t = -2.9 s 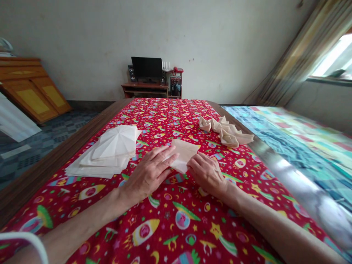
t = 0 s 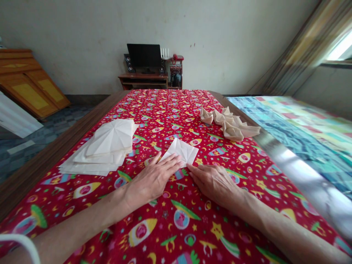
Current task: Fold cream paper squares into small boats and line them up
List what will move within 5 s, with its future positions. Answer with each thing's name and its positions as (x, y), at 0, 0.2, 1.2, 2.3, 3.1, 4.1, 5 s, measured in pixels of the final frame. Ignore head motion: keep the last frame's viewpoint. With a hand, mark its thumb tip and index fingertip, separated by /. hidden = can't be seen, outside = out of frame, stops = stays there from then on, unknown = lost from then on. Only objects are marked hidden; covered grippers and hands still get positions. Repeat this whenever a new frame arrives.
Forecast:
folded cream paper square: (181, 153) (181, 153) (180, 154) (180, 161) (176, 158) stops
left hand: (163, 174)/(184, 165) (160, 177)/(180, 167) (146, 183)/(166, 174) (166, 163)/(178, 161) (160, 176)/(174, 167) (163, 177)/(178, 169) (162, 177)/(179, 170)
right hand: (193, 174)/(189, 172) (193, 174)/(190, 172) (191, 174)/(187, 169) (192, 180)/(184, 176) (184, 161)/(191, 168) (184, 159)/(190, 165) (184, 180)/(180, 176)

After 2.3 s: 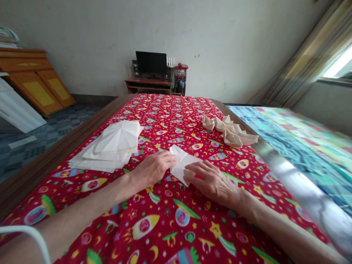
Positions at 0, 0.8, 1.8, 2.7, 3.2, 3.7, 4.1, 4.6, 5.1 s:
left hand: (170, 164)/(180, 163) (163, 176)/(177, 168) (166, 177)/(181, 171) (165, 177)/(181, 172) (161, 178)/(178, 173) (160, 180)/(177, 177) (160, 181)/(177, 174) (159, 183)/(178, 175) (163, 182)/(177, 177)
right hand: (193, 181)/(186, 178) (186, 163)/(192, 171) (186, 162)/(192, 168) (187, 180)/(183, 177) (187, 163)/(190, 165) (187, 163)/(190, 165) (187, 163)/(191, 166) (187, 163)/(191, 166) (177, 193)/(173, 172)

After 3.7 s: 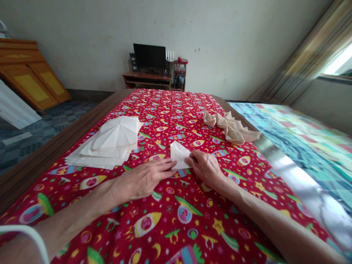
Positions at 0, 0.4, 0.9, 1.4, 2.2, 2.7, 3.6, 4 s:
left hand: (161, 177)/(177, 174) (161, 178)/(178, 171) (160, 180)/(179, 172) (164, 179)/(178, 174) (170, 170)/(185, 164) (182, 165)/(182, 166) (180, 161)/(185, 141) (180, 153)/(180, 143)
right hand: (188, 160)/(191, 162) (188, 159)/(192, 162) (188, 159)/(192, 163) (179, 190)/(174, 169) (185, 179)/(184, 173) (194, 162)/(200, 161) (199, 158)/(199, 163) (192, 152)/(194, 150)

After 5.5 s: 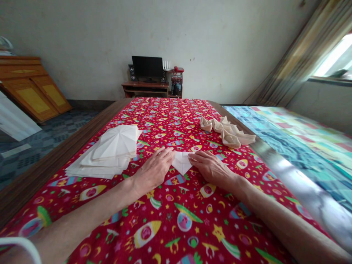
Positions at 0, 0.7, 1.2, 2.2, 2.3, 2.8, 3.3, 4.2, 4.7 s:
folded cream paper square: (182, 161) (183, 160) (182, 161) (183, 159) (183, 154) stops
left hand: (166, 165)/(177, 160) (180, 176)/(187, 163) (168, 165)/(172, 161) (174, 156)/(173, 155) (175, 148)/(174, 150) (173, 160)/(174, 161) (173, 161)/(172, 163) (171, 155)/(165, 160) (178, 163)/(186, 160)
right hand: (194, 166)/(189, 165) (193, 179)/(187, 162) (195, 163)/(198, 167) (193, 156)/(193, 153) (196, 150)/(196, 152) (195, 159)/(195, 163) (199, 162)/(196, 165) (198, 154)/(200, 159) (198, 155)/(200, 160)

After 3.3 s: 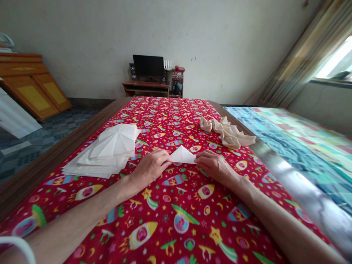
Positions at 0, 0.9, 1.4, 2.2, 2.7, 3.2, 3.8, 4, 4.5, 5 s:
folded cream paper square: (181, 155) (181, 155) (183, 155) (181, 154) (182, 155) (179, 154) (179, 153) (178, 152) (176, 151) (173, 150)
left hand: (171, 162)/(170, 164) (170, 155)/(164, 160) (176, 164)/(185, 160) (184, 175)/(188, 162) (169, 173)/(174, 162) (164, 158)/(169, 155) (171, 160)/(174, 155) (172, 156)/(175, 151) (175, 150)/(177, 140) (175, 149)/(177, 144)
right hand: (198, 163)/(195, 165) (197, 155)/(199, 159) (197, 155)/(199, 161) (196, 171)/(184, 159) (200, 168)/(191, 165) (188, 163)/(187, 160) (187, 161)/(185, 161) (187, 159)/(183, 154) (185, 155)/(183, 152) (180, 150)/(180, 152)

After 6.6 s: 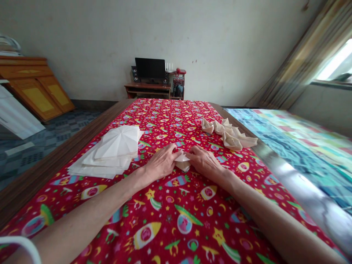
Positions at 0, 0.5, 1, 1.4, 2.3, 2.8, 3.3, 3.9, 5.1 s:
left hand: (175, 160)/(183, 154) (172, 162)/(181, 158) (178, 164)/(183, 153) (175, 161)/(179, 160) (173, 164)/(174, 167) (175, 164)/(175, 166) (175, 163)/(175, 165) (175, 159)/(171, 161) (178, 160)/(176, 159)
right hand: (189, 158)/(186, 158) (194, 161)/(190, 160) (192, 161)/(188, 161) (192, 160)/(188, 161) (191, 162)/(189, 157) (185, 167)/(183, 171) (187, 167)/(188, 166) (190, 159)/(194, 163) (190, 159)/(193, 161)

